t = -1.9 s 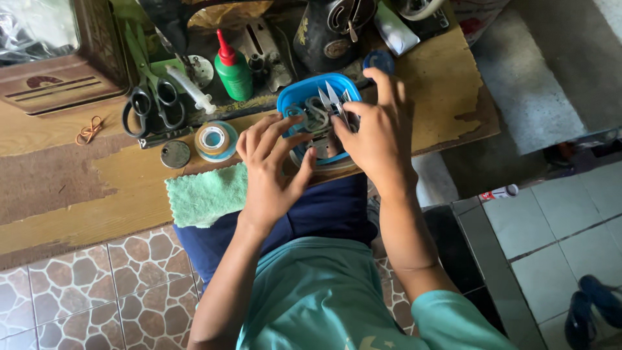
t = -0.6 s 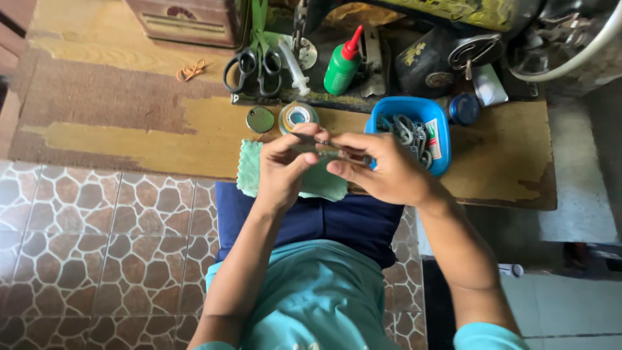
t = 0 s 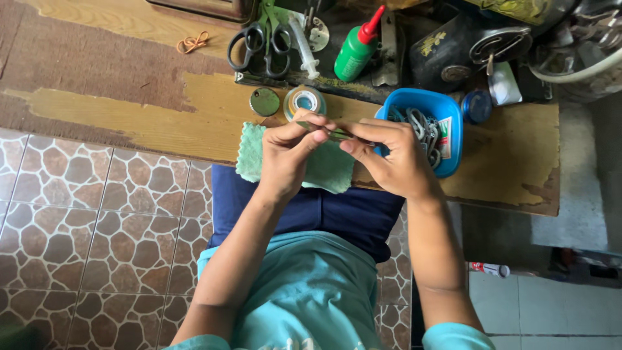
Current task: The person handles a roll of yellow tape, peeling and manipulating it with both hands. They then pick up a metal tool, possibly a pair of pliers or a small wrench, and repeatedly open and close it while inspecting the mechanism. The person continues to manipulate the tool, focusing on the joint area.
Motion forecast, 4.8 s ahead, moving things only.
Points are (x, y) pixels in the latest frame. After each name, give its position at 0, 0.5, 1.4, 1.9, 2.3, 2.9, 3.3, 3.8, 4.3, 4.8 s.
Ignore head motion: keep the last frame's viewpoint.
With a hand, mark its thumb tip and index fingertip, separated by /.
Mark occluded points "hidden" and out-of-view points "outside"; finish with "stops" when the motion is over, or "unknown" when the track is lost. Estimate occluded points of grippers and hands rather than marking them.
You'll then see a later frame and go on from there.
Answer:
metal thread snips: (333, 134) (332, 134) (323, 125) (324, 127) (324, 127) (327, 131) (326, 131) (329, 131) (336, 121) (341, 119)
left hand: (323, 137)/(326, 129) (319, 137)/(323, 120) (311, 133)/(310, 107) (312, 134)/(311, 111) (313, 134)/(312, 113) (312, 134)/(312, 119) (312, 134)/(312, 118) (314, 137)/(313, 114) (311, 127)/(320, 112) (305, 123)/(319, 117)
right hand: (340, 147)/(338, 127) (337, 149)/(339, 127) (349, 139)/(349, 125) (349, 141)/(349, 127) (348, 141)/(348, 126) (343, 146)/(342, 123) (343, 146)/(341, 123) (344, 147)/(343, 121) (355, 136)/(358, 112) (358, 132)/(363, 109)

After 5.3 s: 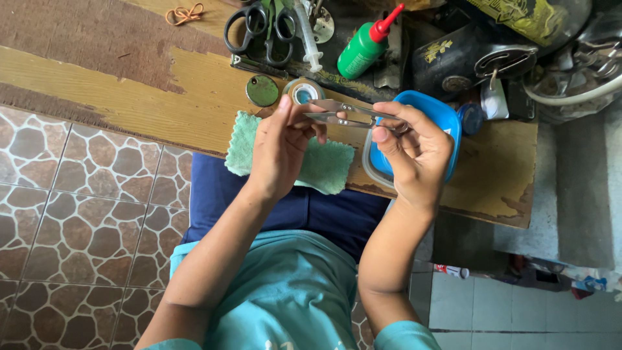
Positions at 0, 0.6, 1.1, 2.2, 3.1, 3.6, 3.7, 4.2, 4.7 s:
left hand: (283, 100)/(326, 110) (321, 122)/(325, 107) (324, 121)/(328, 106) (321, 122)/(327, 94) (320, 125)/(327, 106) (319, 126)/(328, 109) (320, 126)/(328, 110) (319, 127)/(328, 112) (321, 129)/(326, 103)
right hand: (375, 131)/(383, 107) (373, 129)/(381, 105) (369, 132)/(373, 111) (363, 132)/(366, 108) (361, 136)/(366, 113) stops

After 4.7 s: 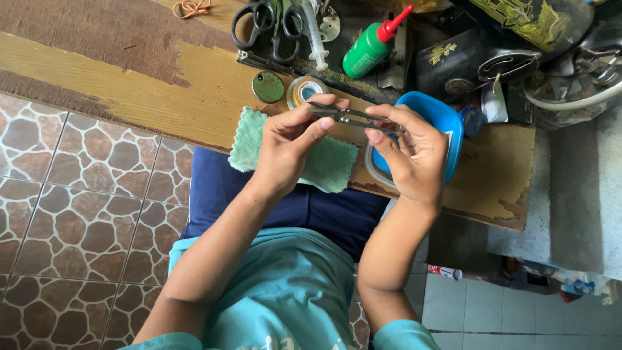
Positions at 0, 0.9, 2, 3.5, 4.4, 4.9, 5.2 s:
left hand: (328, 125)/(334, 99) (327, 122)/(336, 104) (328, 121)/(335, 99) (329, 120)/(337, 104) (329, 120)/(336, 96) (326, 115)/(329, 117) (322, 110)/(325, 117)
right hand: (366, 133)/(372, 110) (367, 132)/(371, 111) (366, 132)/(373, 110) (365, 132)/(370, 111) (365, 133)/(369, 111) (374, 131)/(373, 123) (366, 131)/(372, 112)

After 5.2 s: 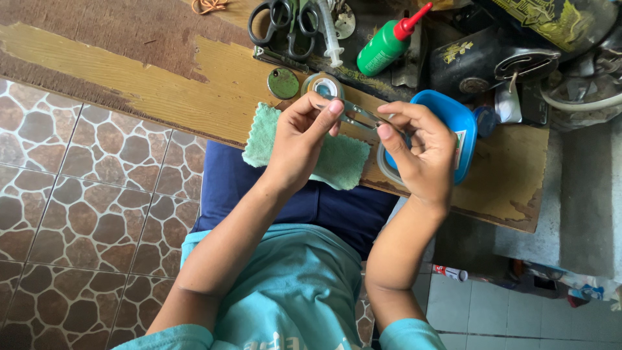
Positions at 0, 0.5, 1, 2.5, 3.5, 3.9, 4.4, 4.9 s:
left hand: (335, 108)/(338, 114) (338, 107)/(329, 122) (347, 116)/(353, 94) (354, 132)/(366, 122) (354, 133)/(361, 124) (355, 133)/(362, 122) (352, 137)/(356, 122) (339, 121)/(349, 114)
right hand: (379, 129)/(385, 110) (361, 143)/(375, 117) (367, 132)/(378, 109) (371, 140)/(374, 114) (367, 141)/(374, 118) stops

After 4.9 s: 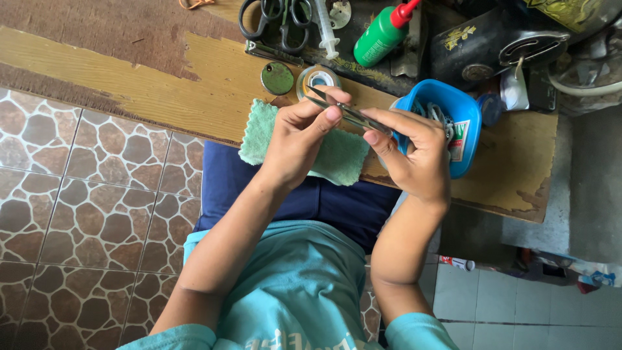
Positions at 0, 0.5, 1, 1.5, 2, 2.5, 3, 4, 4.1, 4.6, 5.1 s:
left hand: (334, 113)/(344, 105) (336, 112)/(346, 106) (336, 112)/(347, 105) (337, 112)/(349, 105) (338, 115)/(344, 110) (335, 112)/(346, 109) (336, 113)/(346, 108) (340, 118)/(344, 92) (338, 122)/(342, 101) (337, 125)/(340, 114) (336, 124)/(338, 112)

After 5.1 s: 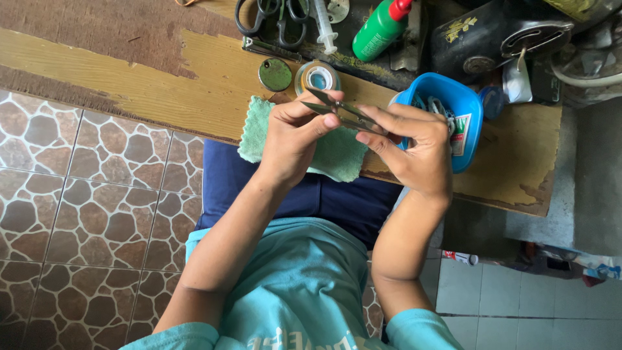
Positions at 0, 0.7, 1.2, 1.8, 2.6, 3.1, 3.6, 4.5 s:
metal thread snips: (343, 112) (341, 107) (335, 111) (328, 98) (349, 111) (338, 123) (337, 128) (333, 118)
left hand: (334, 120)/(336, 108) (324, 104)/(319, 121) (312, 99)/(309, 124) (312, 95)/(315, 108) (329, 115)/(333, 93) (334, 132)/(344, 110) (333, 130)/(338, 123) (331, 123)/(338, 108)
right hand: (357, 138)/(363, 105) (362, 127)/(366, 127) (344, 140)/(363, 112) (326, 122)/(328, 106) (340, 127)/(333, 114) (328, 138)/(324, 121) (326, 136)/(322, 114) (329, 140)/(323, 120)

